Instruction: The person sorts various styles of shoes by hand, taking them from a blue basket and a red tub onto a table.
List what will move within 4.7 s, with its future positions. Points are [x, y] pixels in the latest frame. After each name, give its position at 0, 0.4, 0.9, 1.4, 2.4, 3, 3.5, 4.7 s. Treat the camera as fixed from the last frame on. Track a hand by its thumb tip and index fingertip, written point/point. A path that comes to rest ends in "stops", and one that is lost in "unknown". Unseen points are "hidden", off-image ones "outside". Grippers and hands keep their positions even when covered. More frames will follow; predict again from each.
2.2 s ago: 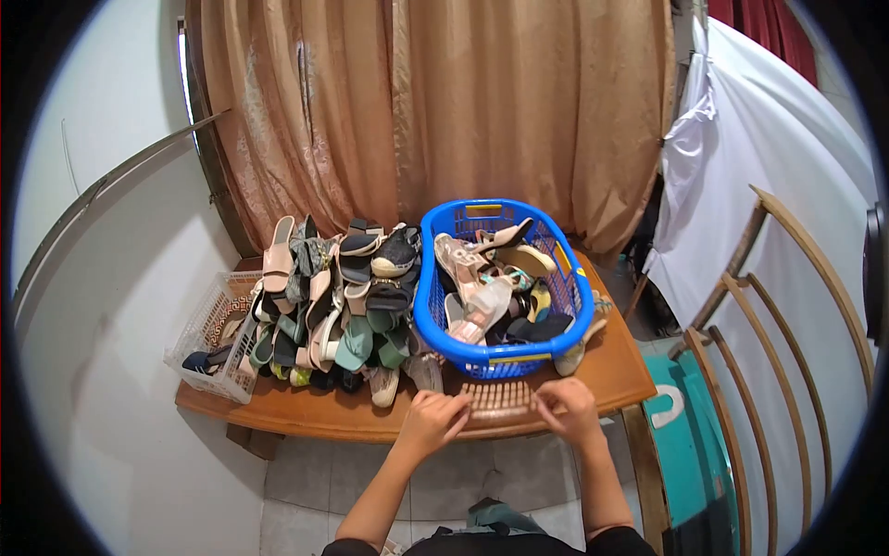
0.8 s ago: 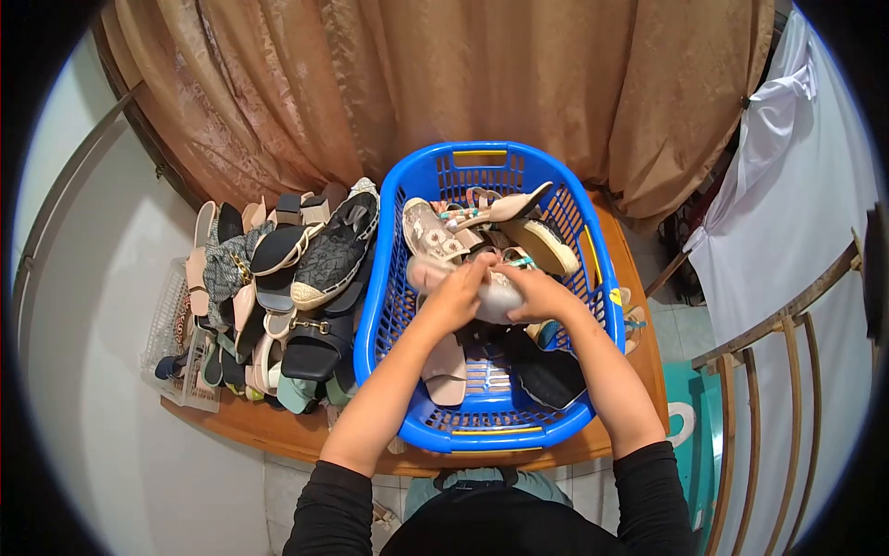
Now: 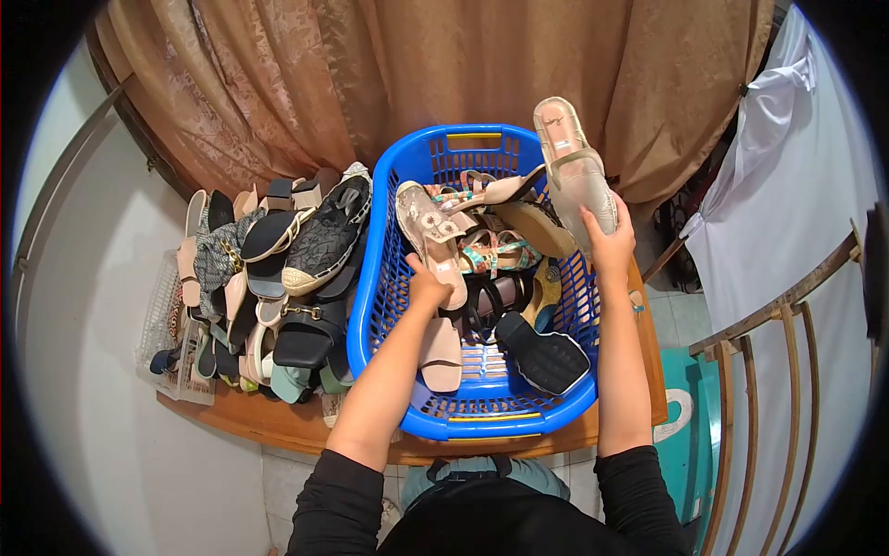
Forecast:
pink espadrille with silvery mesh toe: [574, 170] [530, 224] [519, 306] [533, 323] stops
pink floral mesh espadrille: [431, 240] [432, 245] [428, 278] [432, 290] [429, 298] stops
black lace espadrille: [535, 228] [535, 228] [535, 228] [533, 229] [485, 246] [508, 244] [567, 210] [542, 253]
beige studded mule: hidden hidden hidden hidden [450, 214] [447, 225] [389, 194] [450, 251]
beige wide-strap slide sandal: [503, 189] [503, 189] [503, 189] [503, 189] [435, 275] [501, 294] stops
left hand: [452, 288]/[414, 258] [426, 284]/[423, 281] [440, 288]/[404, 267] [438, 264]/[417, 248] [435, 225]/[435, 240] [430, 213]/[413, 204] [405, 212]/[377, 202] [489, 297]/[505, 294]
right hand: [583, 208]/[606, 192] [549, 244]/[561, 217] [531, 319]/[533, 279] [544, 259]/[552, 223] [497, 308]/[490, 309] [564, 279]/[567, 281] [602, 249]/[608, 249] [528, 328]/[492, 273]

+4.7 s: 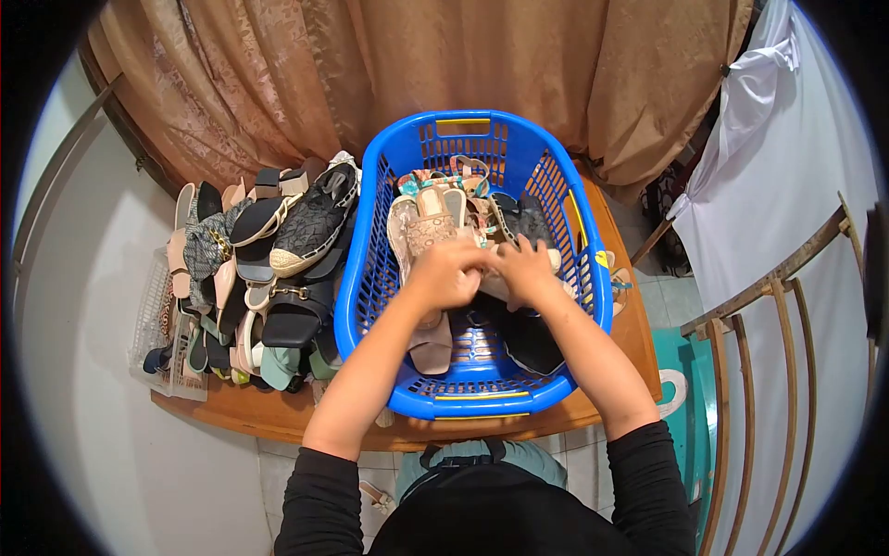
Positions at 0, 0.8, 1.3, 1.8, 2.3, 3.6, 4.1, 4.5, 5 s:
pink espadrille with silvery mesh toe: [497, 288] [497, 288] [497, 288] [497, 288] [508, 270] [528, 211] [511, 226] [526, 257] [526, 257]
black lace espadrille: [525, 225] [523, 220] [496, 186] stops
beige wide-strap slide sandal: [457, 222] [457, 222] [457, 222] [457, 222] [457, 222] [457, 222] [466, 249] [472, 236] [489, 196]
white slide sandal with black sole: [531, 342] [519, 327] [464, 272] [479, 207] [416, 259] [373, 215] [368, 207] [422, 238] [446, 265]
left hand: [473, 271]/[489, 267] [489, 353]/[541, 297] [420, 311]/[458, 265] [415, 212]/[427, 173] [414, 221]/[412, 212] [329, 192]/[323, 184] [326, 188]/[319, 184] [403, 203]/[395, 188] [445, 233]/[442, 200]
right hand: [515, 305]/[477, 251] [529, 254]/[522, 234] [496, 289]/[481, 252] [494, 236]/[490, 231] [500, 321]/[481, 258] [530, 252]/[541, 198] [480, 295]/[463, 253] [475, 285]/[450, 270] [511, 223]/[515, 212]

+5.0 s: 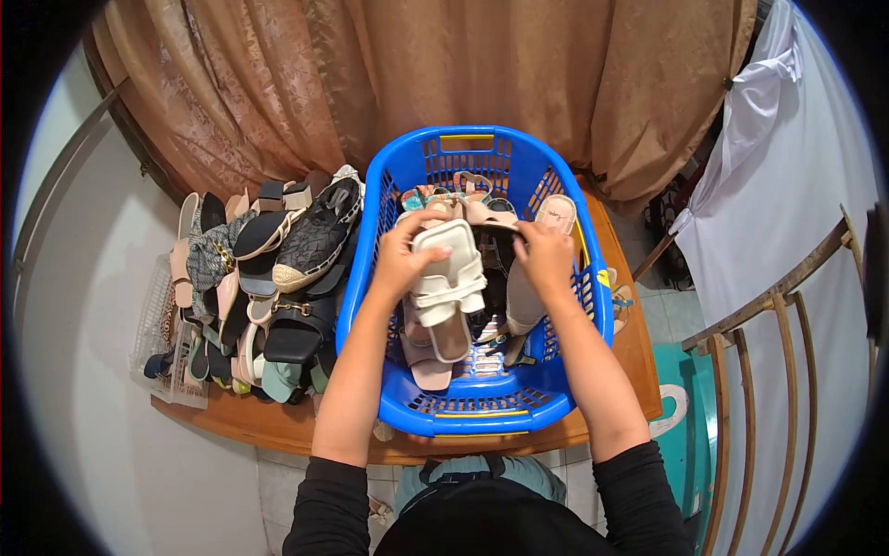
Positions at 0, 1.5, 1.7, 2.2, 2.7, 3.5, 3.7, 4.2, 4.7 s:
pink floral mesh espadrille: [414, 320] [414, 320] [414, 320] [414, 320] [403, 273] [425, 233] [434, 236] [418, 272] [387, 288]
beige studded mule: hidden [409, 186] [409, 176] [446, 241] [437, 252] stops
beige wide-strap slide sandal: [492, 215] [500, 223] [498, 225] [489, 224] [496, 221] [496, 229] stops
white slide sandal with black sole: [447, 286] [477, 320] stops
left hand: [447, 253]/[444, 220] [423, 244]/[391, 198] [421, 240]/[394, 195] [455, 286]/[433, 234] [453, 299]/[419, 237] [432, 234]/[429, 238] [445, 250]/[432, 242] [439, 342]/[425, 328] [380, 323]/[374, 298]
right hand: [513, 242]/[517, 231] [530, 227]/[531, 216] [532, 228]/[531, 216] [513, 237]/[517, 227] [532, 233]/[537, 219] [540, 238]/[537, 224] stops

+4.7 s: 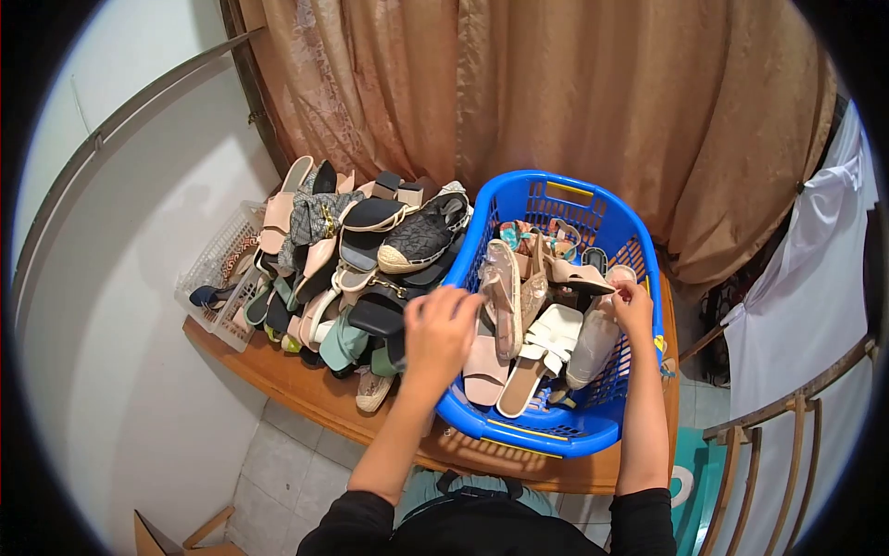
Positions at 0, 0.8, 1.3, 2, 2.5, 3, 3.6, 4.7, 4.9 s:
beige wide-strap slide sandal: [581, 278] [559, 283] [570, 293] [573, 300] [569, 292] stops
black lace espadrille: [417, 240] [423, 235] [420, 241] [399, 228] [378, 281] [464, 338] [489, 380] [514, 320] [514, 322]
black lace espadrille: [449, 211] [449, 209] [449, 210] [447, 214] [489, 241] [568, 284] [517, 280] [421, 292] [417, 293]
left hand: [474, 322]/[478, 298] [418, 277]/[422, 236] [408, 268]/[395, 228] [373, 244]/[364, 219] [330, 316]/[319, 271] [417, 374]/[405, 305] [501, 252]/[505, 245] [368, 273]/[341, 256] [443, 318]/[426, 272]
right hand: [615, 295]/[614, 286] [565, 326]/[558, 311] [587, 331]/[601, 290] [596, 342]/[606, 320] [529, 315]/[564, 255] [563, 300]/[565, 281] [547, 295]/[554, 269] [536, 326]/[539, 287] [537, 326]/[538, 292]

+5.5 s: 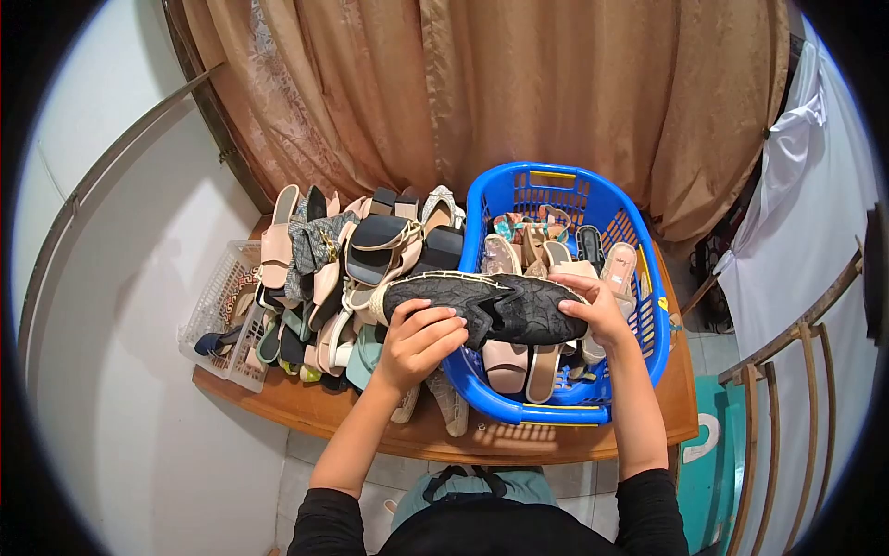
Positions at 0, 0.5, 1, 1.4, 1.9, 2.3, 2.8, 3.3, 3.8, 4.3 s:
black lace espadrille: [533, 310] [529, 314] [514, 325] [438, 443] outside outside hidden hidden hidden hidden
black lace espadrille: [431, 304] [423, 306] [394, 328] [325, 487] outside hidden hidden hidden hidden hidden
left hand: [458, 336]/[463, 333] [473, 345]/[470, 310] [425, 334]/[435, 310] [387, 478]/[349, 464] outside unknown
right hand: [559, 308]/[550, 280] [551, 311]/[544, 282] [574, 300]/[541, 272] [476, 489]/[507, 357] outside unknown

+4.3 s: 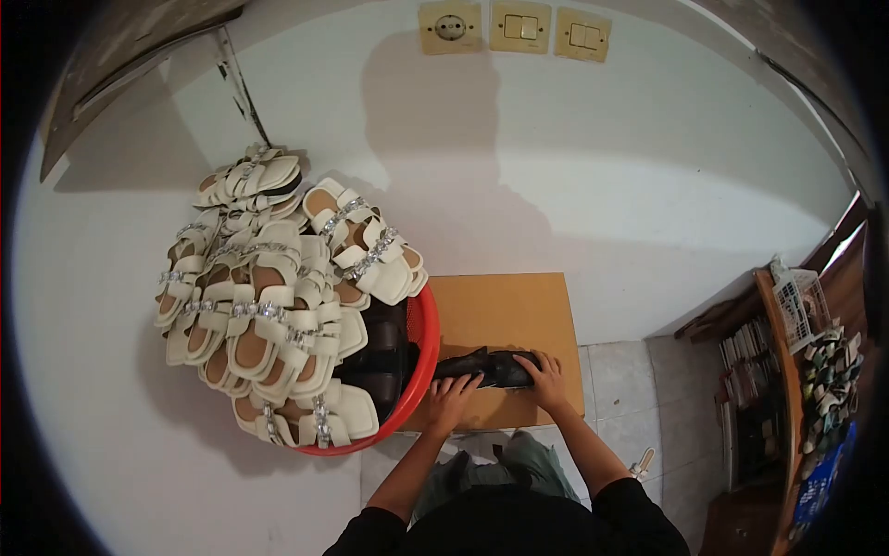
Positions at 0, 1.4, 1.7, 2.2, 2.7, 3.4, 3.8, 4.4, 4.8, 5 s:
black lace espadrille: [511, 368] [489, 290] [497, 296] [507, 334] [536, 329] [551, 318] [519, 331] [515, 357] [507, 355] [506, 356]
black lace espadrille: [461, 368] [448, 290] [452, 296] [479, 344] [486, 357] [491, 342] [487, 338] [495, 340] [480, 363] hidden
left hand: [469, 395]/[480, 376] [466, 353]/[457, 326] [477, 337]/[463, 309] [474, 367]/[468, 320] [484, 387]/[461, 346] [495, 368]/[480, 347] [481, 352]/[486, 343] [480, 353]/[515, 361] [470, 356]/[510, 367] [465, 360]/[509, 369]
right hand: [521, 389]/[518, 356] [490, 305]/[484, 291] [499, 311]/[494, 305] [513, 358]/[510, 322] [551, 346]/[543, 315] [548, 348]/[554, 329] [529, 367]/[540, 337] [554, 354]/[538, 353] [544, 351]/[526, 349] [543, 348]/[520, 339]

